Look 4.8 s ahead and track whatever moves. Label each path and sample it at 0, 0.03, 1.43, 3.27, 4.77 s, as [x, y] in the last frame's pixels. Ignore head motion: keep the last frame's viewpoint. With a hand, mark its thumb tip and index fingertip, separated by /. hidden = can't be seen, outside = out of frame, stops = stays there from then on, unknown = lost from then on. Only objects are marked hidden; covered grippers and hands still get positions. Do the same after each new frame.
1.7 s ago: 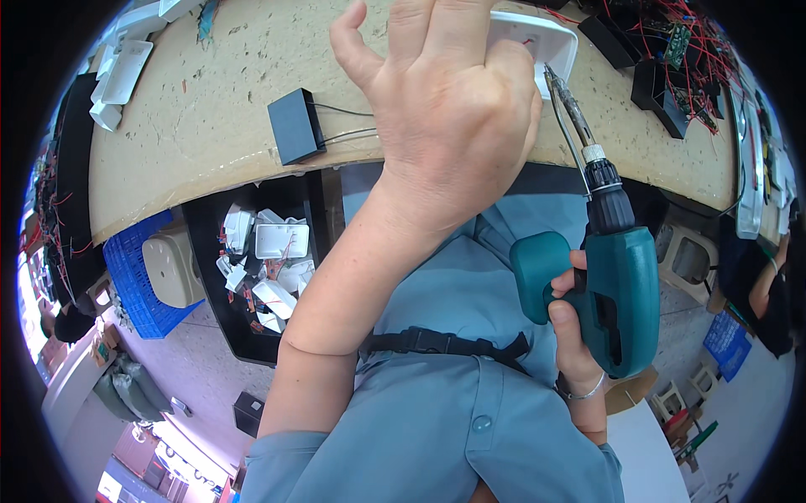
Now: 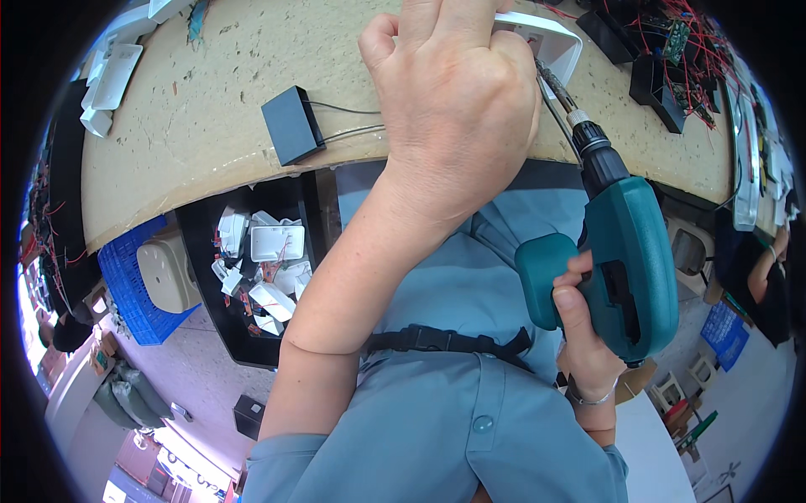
teal soldering gun: [623, 245] [623, 245] [627, 261] [632, 260] [639, 295]
left hand: [520, 49]/[514, 39] [521, 49]/[513, 39] [527, 51]/[517, 44] [514, 70]/[506, 62] [520, 70]/[511, 58]
right hand: [556, 288]/[587, 256] [556, 290]/[586, 259] [557, 296]/[575, 281] [562, 298]/[581, 281] [568, 325]/[609, 271]

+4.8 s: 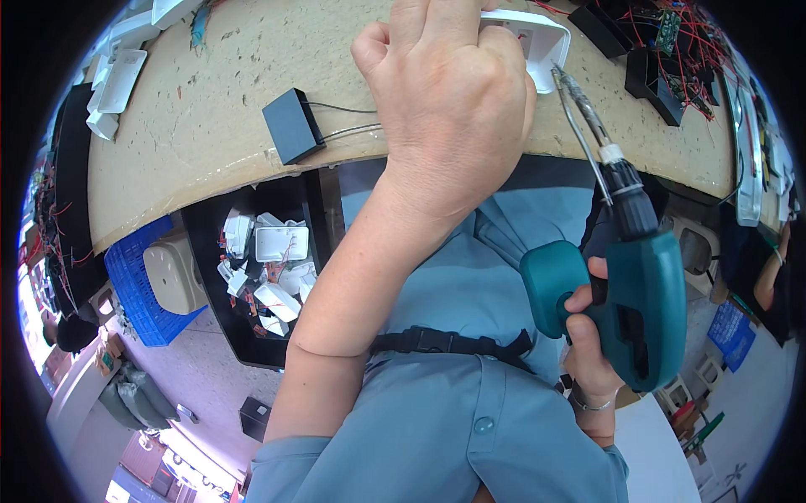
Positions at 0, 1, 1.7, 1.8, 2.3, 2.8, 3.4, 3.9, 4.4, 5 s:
teal soldering gun: [640, 289] [629, 307] [628, 285] [634, 289] [664, 282] [665, 287] [672, 283] [679, 281] [679, 281] [685, 286]
white plastic housing: [519, 44] [493, 49] [491, 48] [491, 48] [503, 42] outside outside stops
black battery with wired circuit board: [293, 126] [293, 126] [293, 126] [293, 126] [294, 121] [238, 128] [195, 138] stops
white plastic housing: hidden hidden hidden hidden hidden outside outside [461, 11] [526, 58] [505, 52]
left hand: [509, 66]/[499, 54] [489, 120]/[476, 132] [495, 121]/[485, 126] [500, 122]/[492, 125] [507, 63]/[520, 45] [303, 3]/outside outside [427, 5]/outside [520, 69]/[529, 10] unknown
right hand: [568, 322]/[608, 266] [573, 336]/[594, 288] [582, 320]/[605, 261] [587, 325]/[612, 263] [634, 322]/[637, 252] [633, 321]/[640, 253] unknown

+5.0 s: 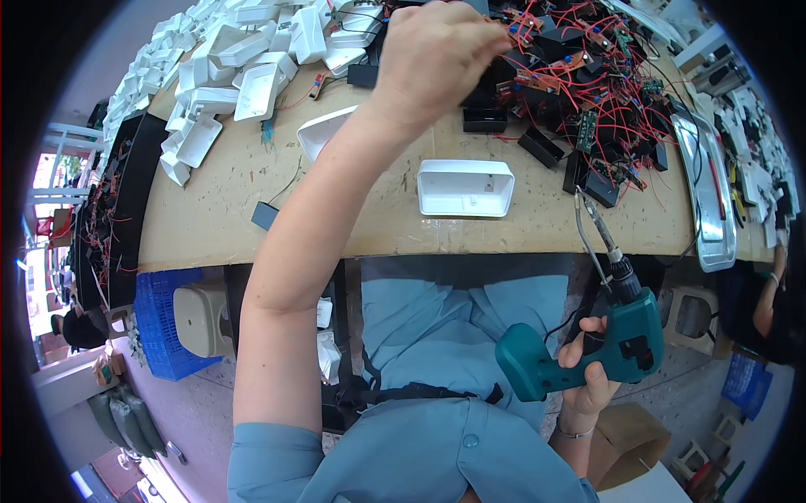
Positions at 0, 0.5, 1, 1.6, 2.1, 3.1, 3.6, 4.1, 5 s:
teal soldering gun: [628, 336] [612, 305] [587, 265] [479, 227] [564, 214] [571, 233] [595, 246] [577, 350] [567, 316]
white plastic housing: [465, 189] [465, 189] [465, 189] [465, 189] [465, 189] [465, 189] [465, 189] [471, 184] [484, 181]
black battery with wired circuit board: hidden [483, 80] [399, 136] [383, 184] [367, 198] [338, 226] stops
left hand: [503, 47]/[505, 38] [496, 41]/[496, 37] [341, 81]/[338, 52] [321, 183]/[295, 155] [421, 214]/[428, 202] [466, 217]/[476, 207] [470, 213]/[468, 208] [474, 179]/[472, 170] [471, 186]/[461, 186]

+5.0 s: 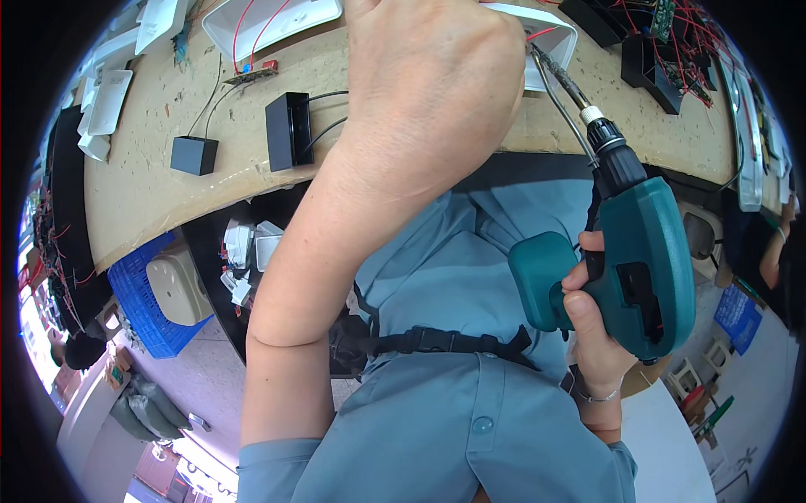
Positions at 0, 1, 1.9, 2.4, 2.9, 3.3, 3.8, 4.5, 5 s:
teal soldering gun: [640, 251] [637, 242] [644, 252] [645, 245] [644, 240] [646, 243] [651, 260] [673, 315] [679, 311]
white plastic housing: [529, 44] [537, 46] [537, 43] [536, 42] [539, 43] [538, 43] [536, 42] [510, 44] [498, 37]
left hand: [507, 51]/[490, 50] [508, 54]/[490, 53] [506, 50]/[488, 51] [504, 51]/[489, 49] [506, 51]/[492, 48] [508, 52]/[492, 48] [507, 52]/[490, 47] [540, 54]/[531, 44] [507, 86]/[534, 72]
right hand: [564, 294]/[607, 224] [563, 294]/[597, 244] [560, 309]/[606, 229] [563, 302]/[611, 221] [566, 298]/[610, 218] [571, 301]/[618, 219] [569, 312]/[617, 230] [598, 348]/[633, 268] [609, 338]/[649, 263]

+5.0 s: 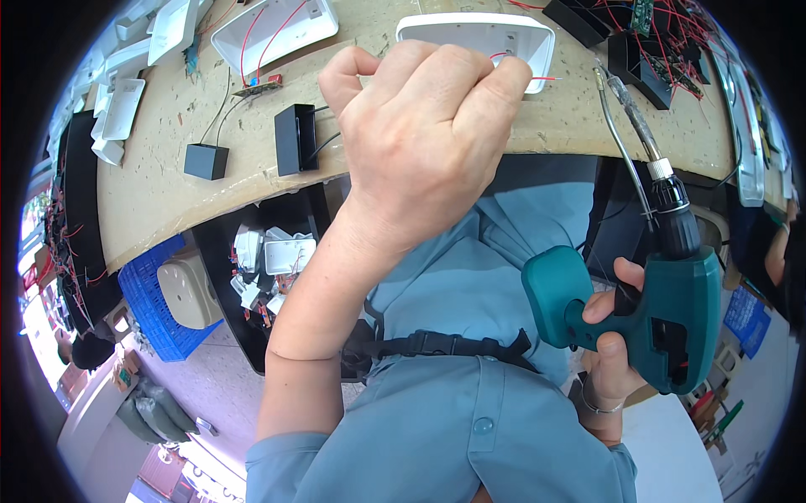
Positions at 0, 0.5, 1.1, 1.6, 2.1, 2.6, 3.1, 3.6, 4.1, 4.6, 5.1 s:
teal soldering gun: [675, 306] [643, 297] [640, 252] [634, 233] [632, 228] [632, 229] [635, 236] [634, 226] [636, 226] [666, 293] [674, 293]
white plastic housing: [479, 45] [498, 52] [505, 50] [505, 50] [506, 50] [509, 50] [506, 47] [509, 47] [511, 46] [506, 39] [505, 43]
left hand: [490, 92]/[513, 76] [476, 61]/[484, 52] [497, 23]/[498, 33] unknown
right hand: [602, 334]/[644, 259] [564, 337]/[608, 263] [567, 297]/[599, 229] [559, 280]/[588, 220] [557, 278]/[580, 242] [550, 280]/[573, 251] [556, 286]/[572, 264] [553, 280]/[587, 221] [553, 285]/[593, 212] [584, 329]/[631, 244] [599, 328]/[640, 250]

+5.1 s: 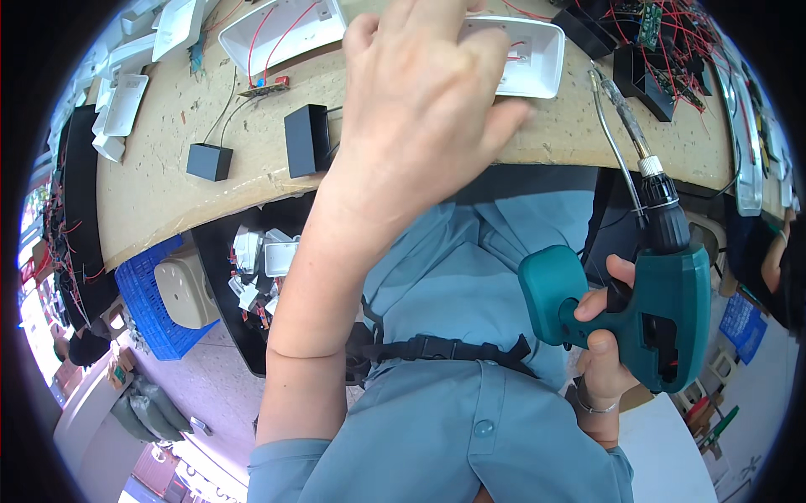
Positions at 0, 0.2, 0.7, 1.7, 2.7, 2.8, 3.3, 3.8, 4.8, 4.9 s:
teal soldering gun: [665, 302] [667, 298] [659, 280] [680, 256] [674, 280] [677, 282] [682, 270] [678, 233] [647, 320] [639, 317]
white plastic housing: [504, 55] [475, 36] [245, 294] hidden hidden hidden hidden hidden hidden hidden
white plastic housing: [178, 28] [178, 28] [178, 28] [155, 133] [496, 72] stops
left hand: [519, 69]/[513, 30] [467, 84]/[459, 45] [242, 333]/[238, 287] [128, 130]/[148, 73] outside outside unknown
right hand: [590, 335]/[633, 259] [597, 328]/[642, 253] [599, 309]/[641, 233] [631, 277]/[658, 211] [616, 302]/[659, 240] [617, 303]/[658, 244] [624, 289]/[664, 230] [632, 279]/[648, 181] [581, 355]/[621, 280] [576, 345]/[615, 277]

